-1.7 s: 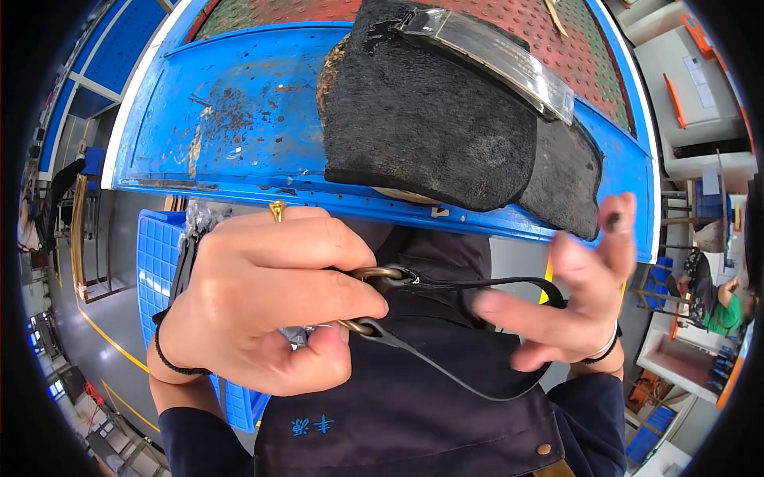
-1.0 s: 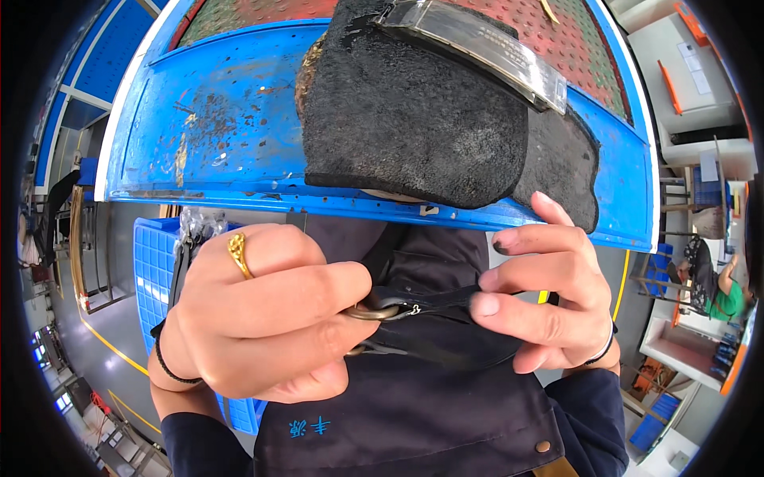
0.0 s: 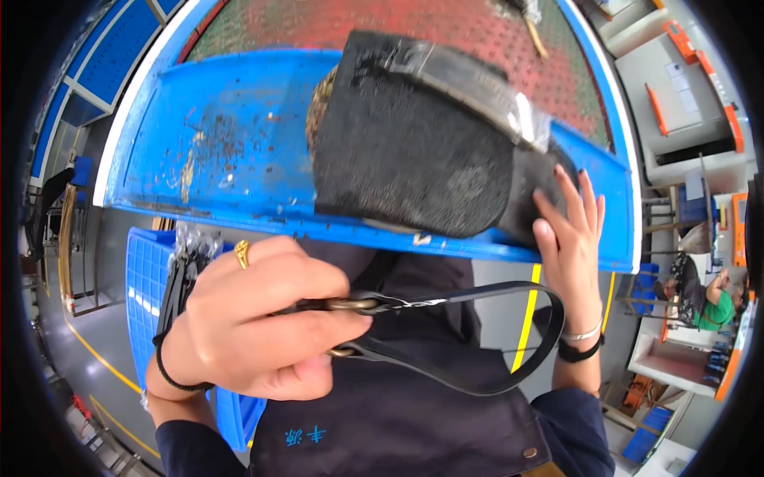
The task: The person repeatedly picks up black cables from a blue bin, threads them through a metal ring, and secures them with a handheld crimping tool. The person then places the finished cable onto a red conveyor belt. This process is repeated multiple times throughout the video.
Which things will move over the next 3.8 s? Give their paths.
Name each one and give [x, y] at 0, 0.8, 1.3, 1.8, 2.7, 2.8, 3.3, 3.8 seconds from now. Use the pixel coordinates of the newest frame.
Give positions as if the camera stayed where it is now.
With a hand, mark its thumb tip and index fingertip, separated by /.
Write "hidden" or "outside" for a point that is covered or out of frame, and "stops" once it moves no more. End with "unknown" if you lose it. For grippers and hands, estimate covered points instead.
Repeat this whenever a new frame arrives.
black leather strap with metal clasps: [475, 292] [250, 43] [247, 121] [485, 142] [481, 171] [478, 163] [517, 175] [499, 171]
clear plastic edge-paint applicator with roller: [472, 88] [472, 88] [628, 144] [588, 281] [582, 300] [596, 296] [594, 284] [589, 307]
left hand: [329, 342]/[349, 322] [122, 230]/[153, 226] [154, 220]/[155, 190] [388, 310]/[388, 269] [391, 325]/[389, 274] [381, 326]/[378, 273] [369, 325]/[388, 278] [388, 339]/[370, 274]
right hand: [539, 222]/[546, 196] [521, 152]/[542, 97] [685, 192]/[659, 140] [682, 322]/[677, 189] [660, 344]/[680, 211] [671, 333]/[683, 213] [680, 301]/[667, 184] [676, 333]/[679, 197]

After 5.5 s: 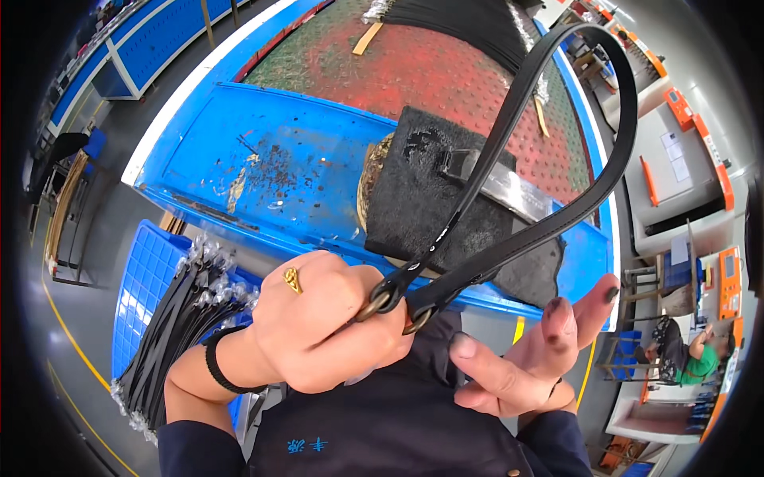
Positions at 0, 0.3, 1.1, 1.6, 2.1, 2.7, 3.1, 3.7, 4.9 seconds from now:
black leather strap with metal clasps: [495, 145] [507, 175] [449, 162] [512, 213] [512, 215] [519, 234] [524, 240] [484, 199] [471, 301]
left hand: [387, 313]/[396, 302] [396, 313]/[397, 322] [378, 302]/[382, 281] [391, 337]/[411, 317] [390, 346]/[402, 320] [386, 333]/[411, 315] [387, 334]/[411, 324] [394, 317]/[385, 287] [388, 340]/[393, 317]
right hand: [455, 389]/[448, 343] [434, 390]/[436, 344] [531, 293]/[529, 272] [508, 375]/[507, 329] [545, 369]/[545, 330] [539, 380]/[526, 332] [496, 394]/[487, 328] [546, 304]/[545, 279] [471, 337]/[485, 310]

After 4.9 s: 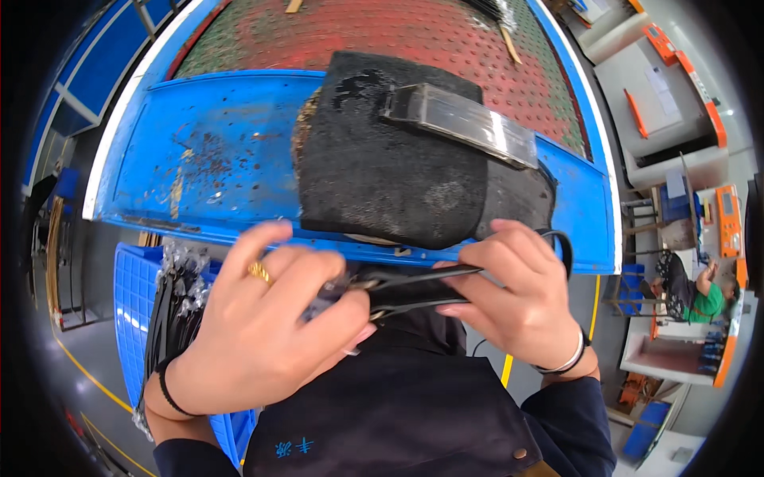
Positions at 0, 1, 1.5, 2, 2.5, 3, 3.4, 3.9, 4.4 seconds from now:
black leather strap with metal clasps: [442, 273] [442, 301] [422, 298] [416, 312] [403, 326] [437, 313] [405, 348] [436, 322] [412, 300]
clear plastic edge-paint applicator with roller: [466, 122] [466, 122] [514, 141] [534, 294] [527, 307] [560, 310] [535, 326] [566, 307] [503, 125]
left hand: [346, 334]/[342, 310] [319, 349]/[322, 343] [321, 345]/[322, 340] [350, 352]/[347, 348] [349, 360]/[348, 353] [356, 364]/[341, 354] [375, 380]/[351, 366] [375, 386]/[329, 363] [293, 355]/[284, 350]
right hand: [451, 314]/[463, 281] [511, 185]/[533, 126] [577, 176]/[577, 135] [632, 310]/[619, 203] [621, 338]/[624, 208] [642, 329]/[642, 221] [634, 341]/[627, 211] [652, 316]/[646, 213] [577, 160]/[568, 113]

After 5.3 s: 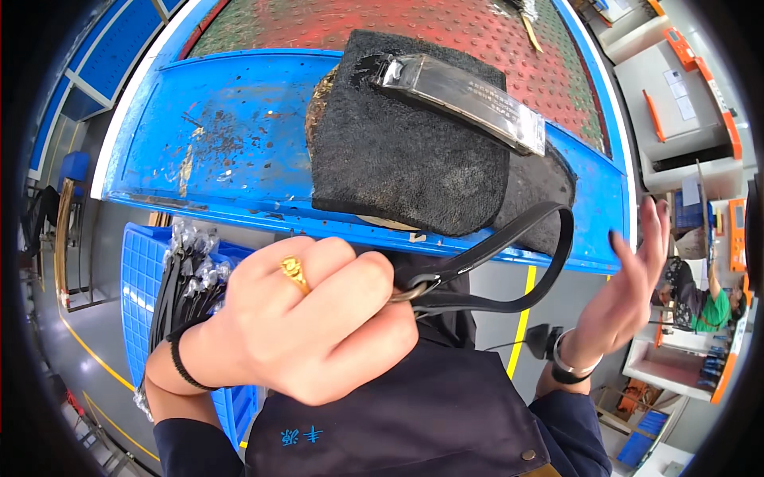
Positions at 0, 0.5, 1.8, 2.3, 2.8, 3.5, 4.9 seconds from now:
black leather strap with metal clasps: [483, 250] [492, 254] [470, 301] [469, 307] [463, 298] [443, 320] [410, 118]
left hand: [372, 313]/[378, 307] [383, 315]/[381, 312] [323, 350]/[343, 338] [323, 358]/[337, 349] [336, 347]/[336, 340] [349, 350]/[346, 348] [283, 293]/[276, 254]
right hand: [623, 276]/[591, 240] [442, 402]/[441, 314] [543, 356]/[524, 278] [505, 410]/[478, 336] [577, 248]/[556, 228] [499, 403]/[459, 325] [542, 220]/[543, 201]

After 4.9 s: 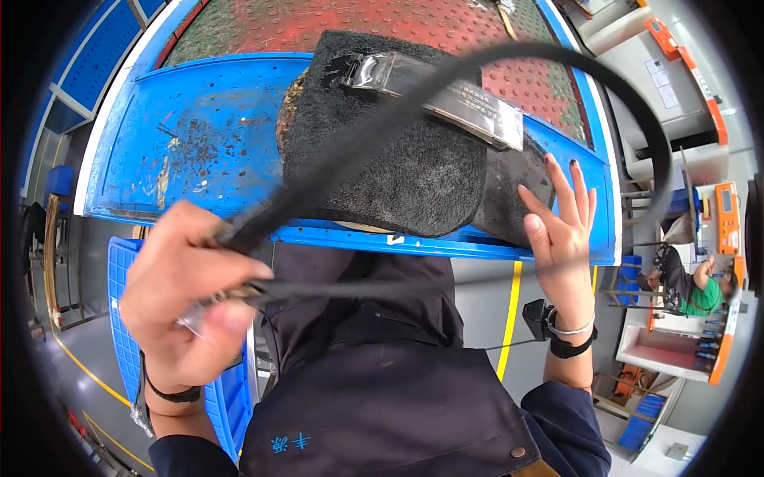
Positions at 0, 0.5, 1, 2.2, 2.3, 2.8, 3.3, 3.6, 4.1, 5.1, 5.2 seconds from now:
black leather strap with metal clasps: [382, 119] [313, 67] [176, 68] [401, 159] [402, 165] [431, 165] [420, 159] [332, 120] [220, 44] [393, 102] [394, 103]
clear plastic edge-paint applicator with roller: [444, 98] [444, 98] [611, 167] [516, 272] [513, 286] [528, 281] [565, 273] [683, 169] [465, 100] [447, 105] [447, 105]
left hand: [258, 307]/[250, 267] [133, 253]/[148, 230] [155, 243]/[147, 217] [284, 307]/[297, 280] [283, 308]/[298, 281] [279, 310]/[297, 301] [272, 309]/[283, 292] [243, 279]/[229, 258] [121, 230]/[146, 220] [323, 294]/[320, 301] [323, 296]/[320, 303]
right hand: [526, 216]/[527, 197] [497, 156]/[524, 97] [669, 213]/[647, 162] [649, 312]/[640, 164] [645, 330]/[641, 171] [656, 293]/[635, 164] [674, 288]/[657, 181] [711, 262]/[702, 195] [528, 130]/[535, 97] [399, 360]/[395, 297] [396, 357]/[393, 294]

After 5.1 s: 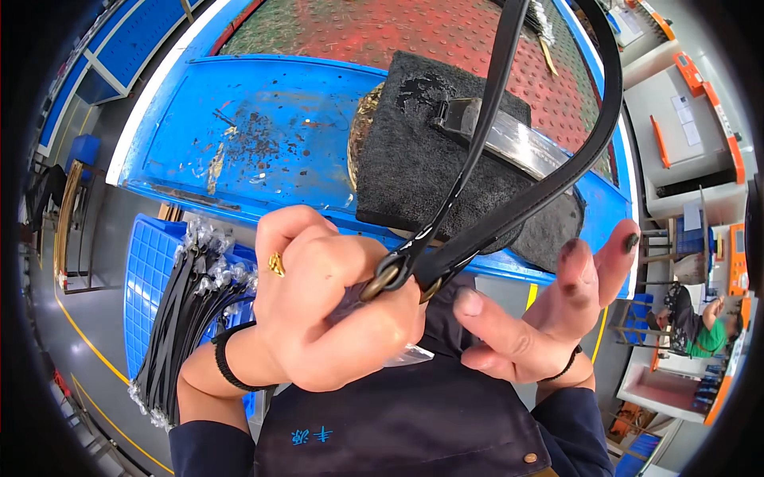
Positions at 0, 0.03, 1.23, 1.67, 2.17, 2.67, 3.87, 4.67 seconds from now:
black leather strap with metal clasps: [480, 137] [481, 138] [453, 156] [496, 188] [487, 172] [521, 193] [521, 192] [494, 63]
left hand: [394, 292]/[404, 296] [394, 294]/[403, 298] [376, 319]/[338, 282] [404, 361]/[363, 309] [358, 313]/[355, 296] [395, 335]/[389, 316] [391, 324]/[371, 325] [464, 304]/[500, 236]
right hand: [450, 357]/[454, 301] [447, 354]/[452, 298] [589, 333]/[576, 290] [514, 402]/[510, 332] [568, 263]/[563, 248] [528, 391]/[494, 301] [553, 261]/[554, 246] [502, 268]/[483, 253]

